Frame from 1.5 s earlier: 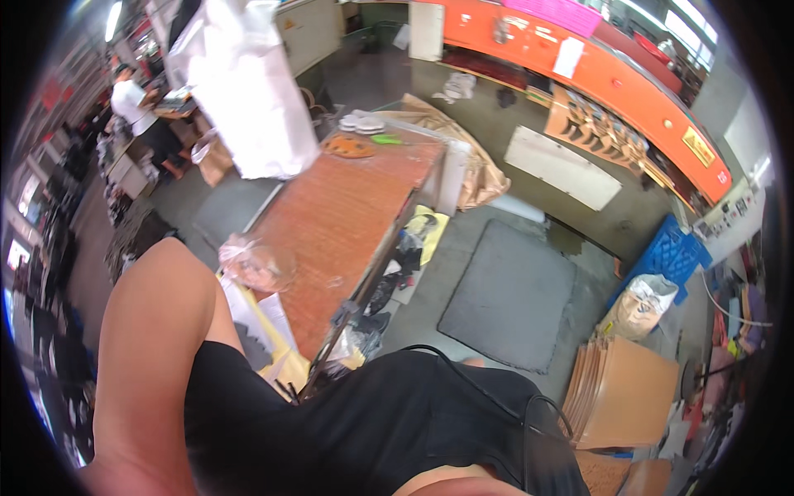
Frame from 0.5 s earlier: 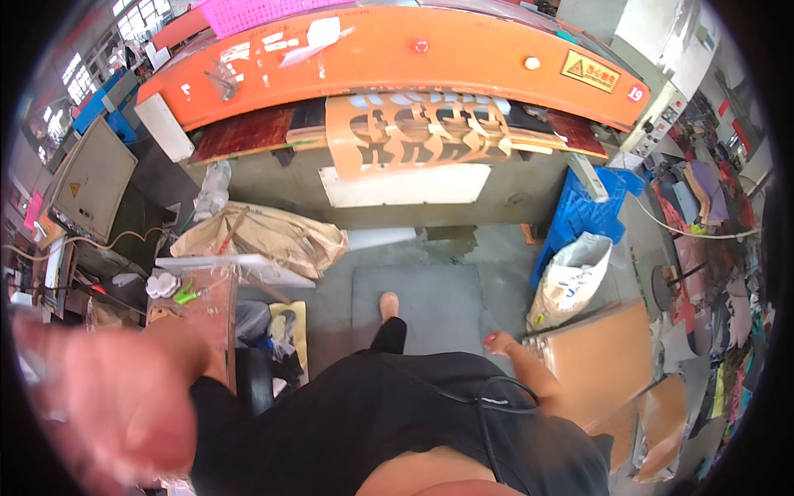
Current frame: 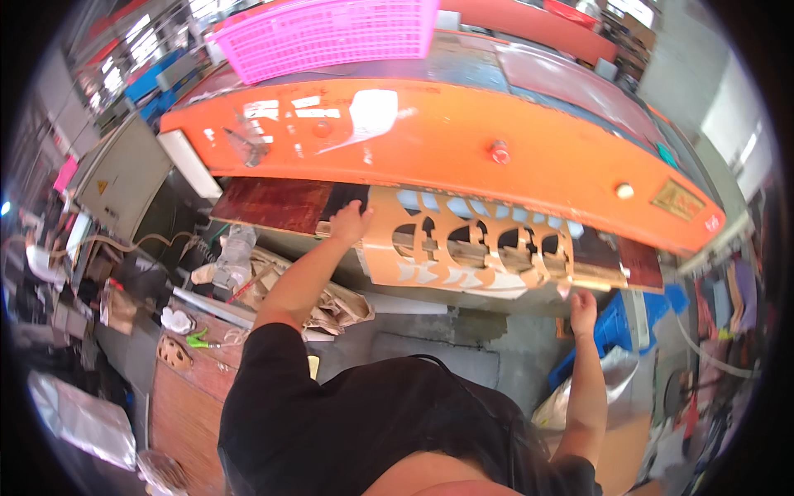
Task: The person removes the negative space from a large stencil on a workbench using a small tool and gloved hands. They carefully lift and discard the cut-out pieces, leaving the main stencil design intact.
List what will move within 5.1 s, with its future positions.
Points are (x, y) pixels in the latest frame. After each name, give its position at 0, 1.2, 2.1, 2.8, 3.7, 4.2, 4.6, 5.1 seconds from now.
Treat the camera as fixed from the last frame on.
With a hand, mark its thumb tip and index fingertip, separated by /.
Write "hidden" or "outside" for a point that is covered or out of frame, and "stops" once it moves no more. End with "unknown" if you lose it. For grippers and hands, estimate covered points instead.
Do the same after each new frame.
tan leather sheet with cut-outs: (469, 238) (460, 273) (460, 245) (474, 230) (499, 238) (475, 250) (423, 247) (369, 274)
red wooden sliding press table: (285, 205) (269, 240) (272, 235) (265, 230) stops
left hand: (371, 213)/(359, 207) (353, 283)/(343, 288) (329, 282)/(320, 277) (328, 294)/(323, 283) (486, 293)/(487, 267) (495, 295)/(495, 268) (476, 291)/(475, 261) (263, 392)/(259, 382)
right hand: (573, 299)/(577, 294) (580, 322)/(581, 328) (576, 279)/(585, 268) (539, 286)/(549, 268) (701, 398)/(743, 374) (691, 400)/(741, 355) (443, 303)/(452, 243) (312, 319)/(295, 293)

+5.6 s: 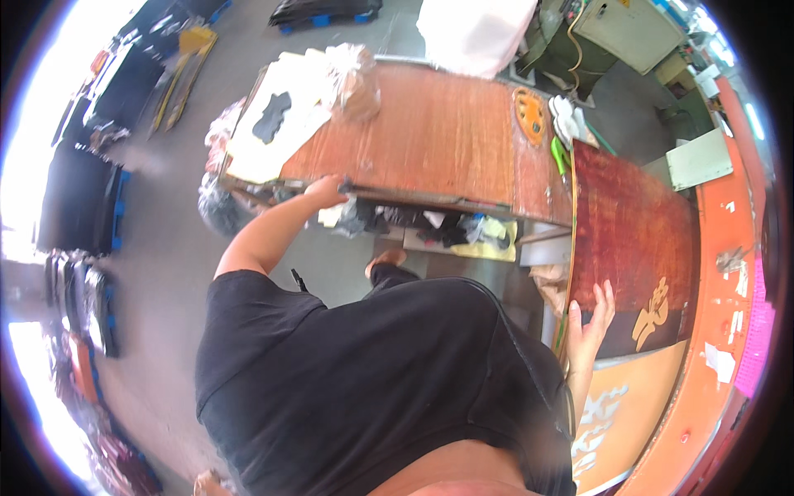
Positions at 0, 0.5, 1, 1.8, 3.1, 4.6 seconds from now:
grey fingerless glove: (349, 187) (373, 152) (551, 189) (593, 216) (498, 171) (518, 198)
left hand: (345, 203)/(340, 183) (370, 147)/(367, 148) (520, 110)/(520, 123) (596, 174)/(592, 176) (519, 162)/(522, 155) (499, 196)/(519, 189)
right hand: (574, 306)/(595, 286) (480, 186)/(498, 160) (559, 178)/(565, 168) (591, 297)/(600, 287) (547, 203)/(548, 200) (524, 198)/(526, 198)

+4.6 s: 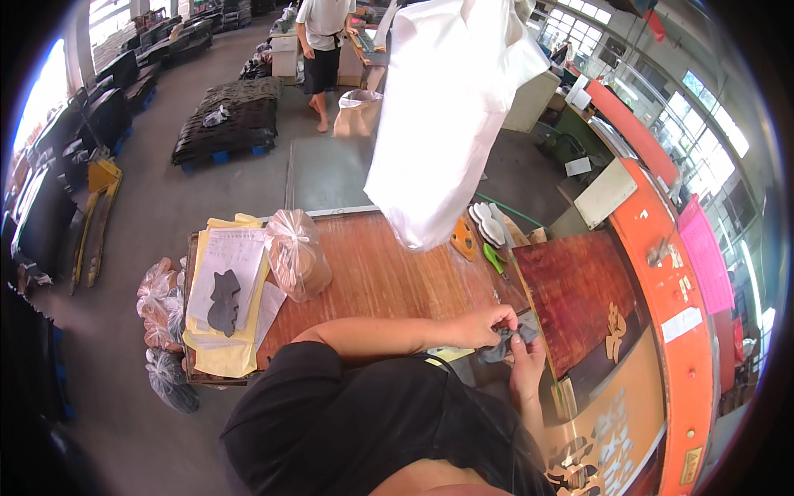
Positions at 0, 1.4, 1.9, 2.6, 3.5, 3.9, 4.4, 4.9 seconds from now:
grey fingerless glove: (511, 337) (529, 322) (512, 311) (496, 328) (479, 329) (525, 304) (510, 324) (532, 322)
left hand: (497, 343)/(511, 332) (503, 297)/(500, 284) (504, 328)/(508, 315) (497, 329)/(487, 325) (469, 357)/(464, 352) (504, 331)/(496, 330) (507, 374)/(502, 370) (508, 376)/(503, 372)
right hand: (515, 336)/(515, 334) (540, 323)/(538, 327) (512, 334)/(522, 317) (502, 331)/(508, 323) (490, 339)/(486, 331) (528, 323)/(528, 314) (509, 294)/(490, 302) (569, 305)/(532, 273)

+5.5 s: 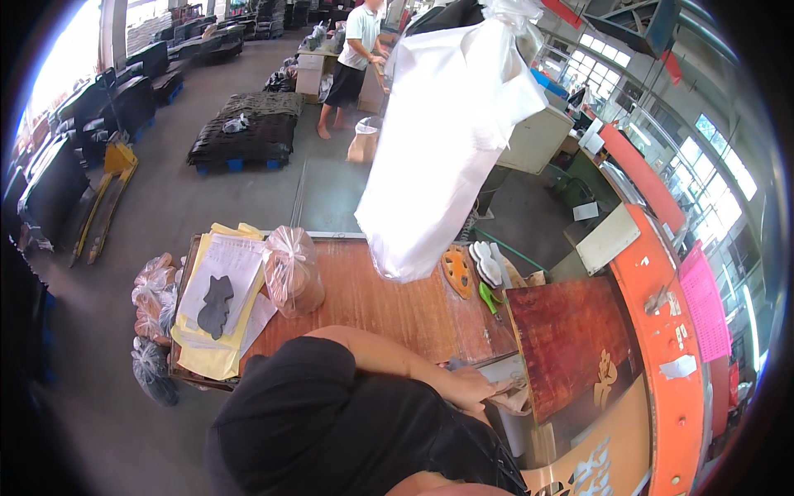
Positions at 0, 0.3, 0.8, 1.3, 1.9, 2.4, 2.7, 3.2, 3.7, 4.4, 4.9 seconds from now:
tan leather sheet with cut-outs: (605, 456) (605, 456) (605, 456) (605, 456) (605, 456) (605, 456) (605, 456) outside (612, 482) (604, 494) (596, 489)
grey fingerless glove: hidden hidden hidden (514, 347) (521, 359) (511, 382) (536, 455) outside outside outside outside
left hand: (478, 407)/(476, 399) (458, 422)/(444, 399) (474, 402)/(476, 401) (500, 381)/(497, 366) (496, 385)/(493, 376) (480, 417)/(472, 411) (497, 436)/(503, 434) (537, 466)/(549, 460) (571, 442)/(582, 423) (557, 442)/(572, 426) (575, 451)/(588, 438)
right hand: (463, 357)/(464, 355) (467, 357)/(465, 356) (458, 357)/(459, 353) (532, 321)/(516, 315) (541, 335)/(535, 326) (518, 350)/(529, 343) (549, 430)/(561, 429) outside outside outside outside

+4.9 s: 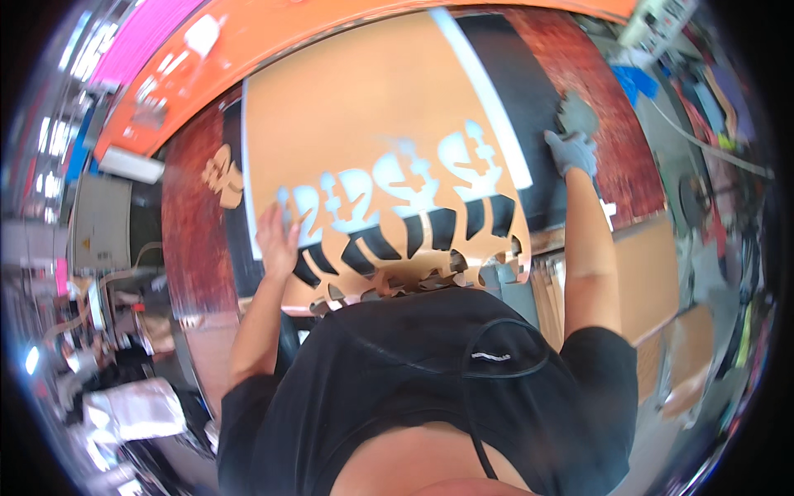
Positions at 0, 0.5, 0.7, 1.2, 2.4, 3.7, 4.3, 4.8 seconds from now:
tan leather sheet with cut-outs: (378, 161) (369, 160) (369, 160) (369, 160) (372, 161) (367, 161) (364, 128) (364, 128)
grey metal cutting die: (576, 118) (580, 124) (583, 123) (420, 58) (276, 140) (276, 140) (269, 124) (270, 121)
grey fingerless glove: (572, 154) (584, 138) (592, 145) (477, 102) (466, 190) (404, 159) (318, 140) (331, 113)
left hand: (295, 227)/(279, 209) (306, 224)/(291, 207) (293, 227)/(276, 212) (300, 224)/(281, 207) (301, 229)/(283, 212) (285, 184)/(276, 171) (291, 176)/(283, 162) (290, 167)/(283, 153)
right hand: (548, 136)/(583, 137) (568, 111)/(569, 107) (571, 122)/(571, 115) (437, 93)/(449, 77) (430, 174)/(443, 160) (364, 159)/(379, 131) (292, 159)/(305, 115) (288, 125)/(320, 98)

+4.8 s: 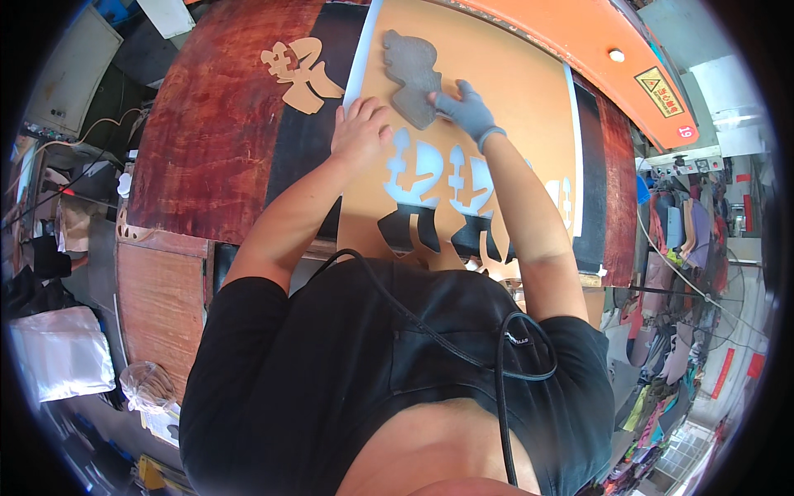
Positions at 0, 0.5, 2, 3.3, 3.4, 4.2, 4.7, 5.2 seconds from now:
tan leather sheet with cut-outs: (465, 149) (465, 149) (465, 149) (486, 140) (487, 145) (408, 300) (433, 294) (440, 286)
red wooden sliding press table: (211, 130) (211, 130) (211, 130) (248, 116) (250, 118) (188, 296) (195, 287) (207, 281)
grey metal cutting die: (412, 77) (413, 63) (433, 51) hidden hidden hidden hidden (389, 215)
grey fingerless glove: (469, 113) (441, 106) (480, 111) (584, 190) (589, 185) (561, 271) (541, 314) (539, 345)
left hand: (386, 131)/(385, 111) (390, 120)/(388, 100) (389, 97)/(388, 77) (341, 145)/(328, 158) (340, 145)/(328, 158) (311, 284)/(302, 286) (310, 293)/(300, 292) (317, 329)/(310, 335)
right hand: (430, 96)/(453, 85) (405, 112)/(429, 75) (454, 96)/(456, 88) (587, 171)/(587, 169) (593, 165)/(593, 162) (541, 284)/(543, 278) (540, 300)/(541, 296) (540, 328)/(537, 331)

